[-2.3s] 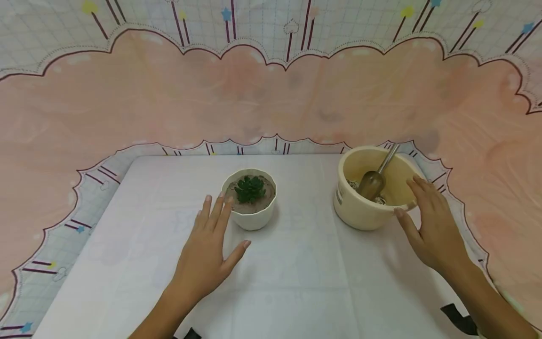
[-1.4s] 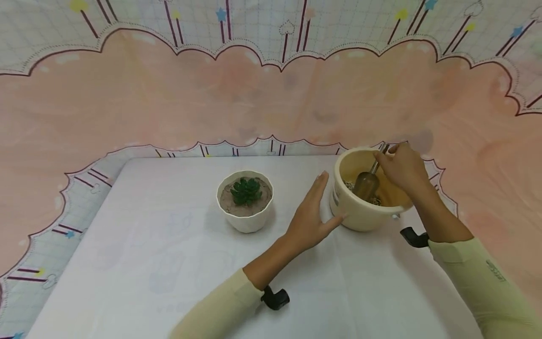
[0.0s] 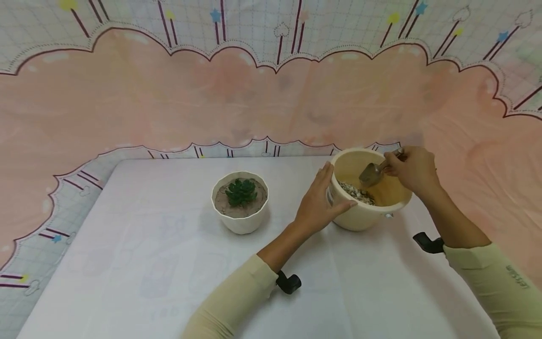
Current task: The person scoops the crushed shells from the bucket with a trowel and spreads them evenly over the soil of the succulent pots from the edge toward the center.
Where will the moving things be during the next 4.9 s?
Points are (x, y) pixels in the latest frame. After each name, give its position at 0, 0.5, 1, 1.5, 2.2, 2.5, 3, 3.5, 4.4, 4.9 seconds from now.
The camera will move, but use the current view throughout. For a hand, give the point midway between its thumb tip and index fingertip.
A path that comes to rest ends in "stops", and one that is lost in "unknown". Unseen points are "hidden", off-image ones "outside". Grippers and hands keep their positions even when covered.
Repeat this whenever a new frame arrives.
metal trowel: (375, 171) (369, 179) (362, 178) (359, 177) (354, 184) (354, 185) (354, 184) (358, 180) (376, 168) (384, 165)
right hand: (379, 159) (375, 165) (367, 161) (363, 162) (356, 170) (357, 170) (362, 167) (370, 163) (401, 162) (412, 163)

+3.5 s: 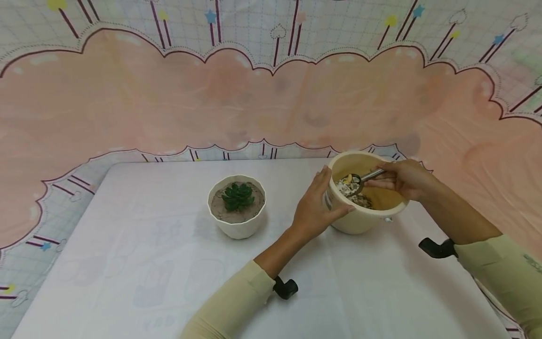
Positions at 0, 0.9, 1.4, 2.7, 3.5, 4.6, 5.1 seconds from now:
metal trowel: (356, 183) (374, 171) (382, 168) (368, 162) (303, 171) (287, 178) (286, 179)
left hand: (334, 187) (335, 188) (334, 188) (310, 177) (234, 190) (229, 201) (229, 201)
right hand: (368, 166) (399, 165) (410, 166) (395, 160) (329, 160) (308, 162) (305, 163)

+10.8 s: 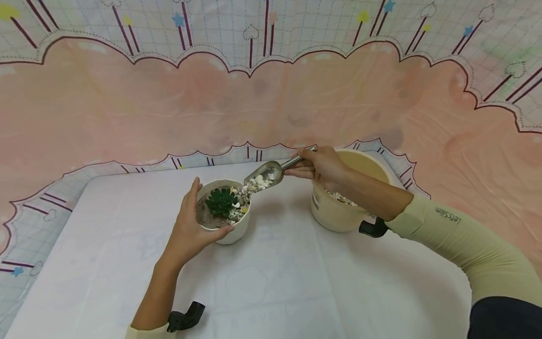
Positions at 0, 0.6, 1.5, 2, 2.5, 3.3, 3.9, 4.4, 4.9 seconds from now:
metal trowel: (270, 172) (269, 172) (270, 172) (269, 171) (268, 170) (266, 170) (268, 168) (285, 153) (346, 157)
left hand: (210, 203) (212, 204) (219, 206) (218, 205) (219, 205) (219, 204) (219, 204) (222, 200) (285, 204)
right hand: (289, 152) (288, 151) (288, 150) (287, 150) (287, 150) (286, 148) (287, 148) (311, 130) (352, 130)

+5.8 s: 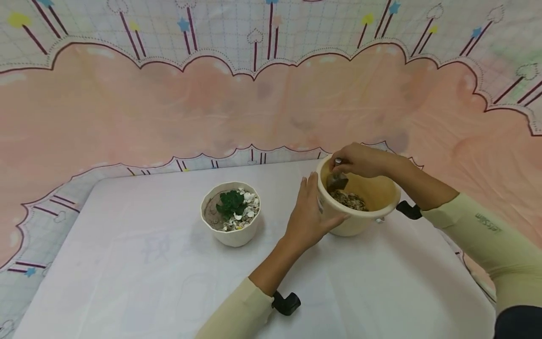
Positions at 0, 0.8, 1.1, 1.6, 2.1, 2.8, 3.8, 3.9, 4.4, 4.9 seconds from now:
metal trowel: (337, 180) (355, 185) (361, 191) (362, 198) (344, 197) (343, 197) (350, 180) (351, 179) (357, 171) (370, 168)
left hand: (326, 192) (332, 193) (331, 193) (332, 193) (331, 193) (331, 195) (330, 192) (330, 192) (320, 194) (287, 213)
right hand: (326, 171) (341, 169) (350, 169) (356, 177) (345, 178) (345, 178) (366, 163) (368, 162) (383, 160) (395, 162)

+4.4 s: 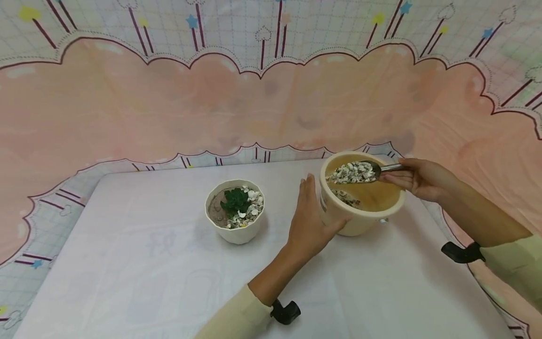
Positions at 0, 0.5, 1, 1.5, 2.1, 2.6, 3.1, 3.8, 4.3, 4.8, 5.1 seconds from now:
metal trowel: (362, 171) (375, 169) (377, 169) (360, 161) (296, 160) (282, 173) (279, 176) (280, 175) stops
left hand: (325, 194) (292, 212) (227, 208) (225, 212) (222, 209) (221, 208) (221, 208) (225, 204) (228, 205) (226, 204) (224, 203)
right hand: (388, 161) (401, 164) (405, 165) (385, 155) (319, 149) (302, 158) (298, 160) (298, 160) (299, 160) stops

